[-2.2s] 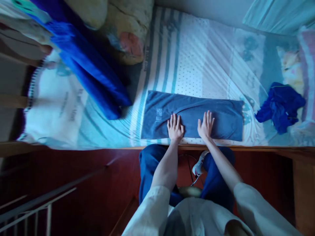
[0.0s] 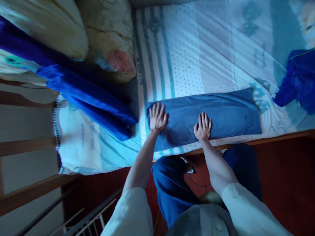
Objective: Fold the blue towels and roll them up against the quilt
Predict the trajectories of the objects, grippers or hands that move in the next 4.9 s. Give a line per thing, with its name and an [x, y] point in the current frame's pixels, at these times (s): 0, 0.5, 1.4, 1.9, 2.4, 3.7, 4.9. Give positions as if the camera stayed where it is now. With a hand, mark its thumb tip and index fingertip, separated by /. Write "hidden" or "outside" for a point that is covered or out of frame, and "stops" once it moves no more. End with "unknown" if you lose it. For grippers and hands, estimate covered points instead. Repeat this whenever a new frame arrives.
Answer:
gray-blue towel with white lettering: [203, 119] [198, 121] [191, 122] [191, 122] [186, 123] [187, 122] [190, 120]
left hand: [166, 112]/[163, 103] [186, 127]/[181, 117] stops
right hand: [196, 124]/[198, 114] [196, 124]/[198, 114] [218, 95]/[218, 96] [201, 104]/[200, 96] [229, 93]/[226, 90] [242, 102]/[245, 93] [230, 128]/[231, 123]

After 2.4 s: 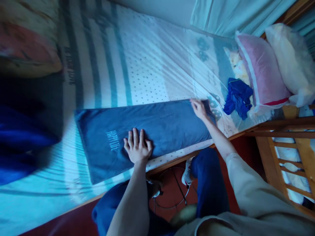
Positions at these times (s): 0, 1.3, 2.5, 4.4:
gray-blue towel with white lettering: [149, 134] [149, 133] [154, 130] [170, 125]
left hand: [148, 140]/[142, 128] [148, 139]/[142, 128] [148, 139]/[142, 127] [166, 99]/[165, 100]
right hand: [192, 102]/[189, 99] [202, 111]/[204, 103] [195, 134]/[196, 129] [172, 148]/[172, 151]

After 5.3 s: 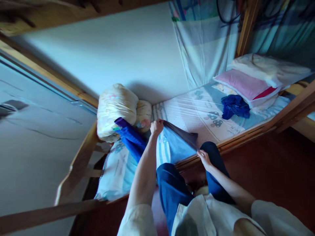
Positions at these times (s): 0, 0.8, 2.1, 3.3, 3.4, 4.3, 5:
gray-blue towel with white lettering: [178, 141] [168, 132] [179, 141] [183, 138] stops
left hand: [162, 121]/[163, 121] [121, 117]/[121, 119] [153, 130]/[151, 131] [175, 155]/[173, 153] [174, 157]/[173, 155] [167, 138]/[168, 139] [165, 131]/[167, 132]
right hand: [196, 151]/[198, 154] [194, 106]/[193, 102] [191, 115]/[192, 114] unknown

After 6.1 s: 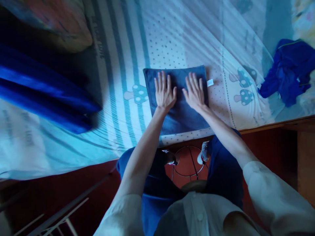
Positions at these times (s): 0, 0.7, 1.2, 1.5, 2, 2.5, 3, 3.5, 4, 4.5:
gray-blue towel with white lettering: [178, 100] [178, 99] [181, 103] [182, 106] [183, 118] [181, 116] stops
left hand: [175, 88]/[168, 75] [172, 120]/[166, 108] [159, 133]/[156, 127] [157, 131]/[156, 131] [157, 146]/[151, 138] [170, 131]/[165, 119] [170, 132]/[164, 120] [169, 114]/[164, 104] [165, 96]/[156, 83] [151, 122]/[143, 112]
right hand: [183, 88]/[184, 77] [196, 113]/[199, 102] [208, 123]/[208, 116] [210, 122]/[209, 118] [212, 137]/[210, 132] [192, 125]/[188, 117] [195, 93]/[197, 84] [194, 93]/[197, 82] [193, 92]/[197, 81] [204, 106]/[207, 97]

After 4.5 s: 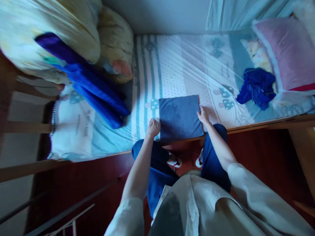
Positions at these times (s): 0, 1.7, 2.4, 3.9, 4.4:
left hand: [159, 123]/[154, 116] [163, 136]/[162, 133] [163, 130]/[161, 132] [163, 132]/[163, 134] [164, 133]/[162, 133]
right hand: [197, 111]/[199, 105] [203, 130]/[201, 127] unknown

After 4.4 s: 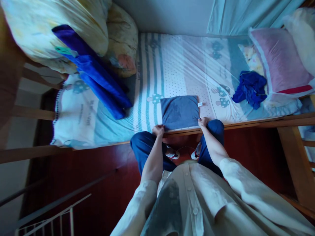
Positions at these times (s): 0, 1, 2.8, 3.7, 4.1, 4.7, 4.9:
gray-blue towel with white lettering: [181, 113] [180, 112] [180, 116] [180, 115] [180, 115] [181, 120] [180, 119]
left hand: [163, 126]/[162, 127] [166, 128]/[168, 121] [161, 125]/[161, 125] [169, 130]/[167, 121] [166, 127]/[168, 121] [164, 133]/[168, 127] [163, 131]/[165, 124]

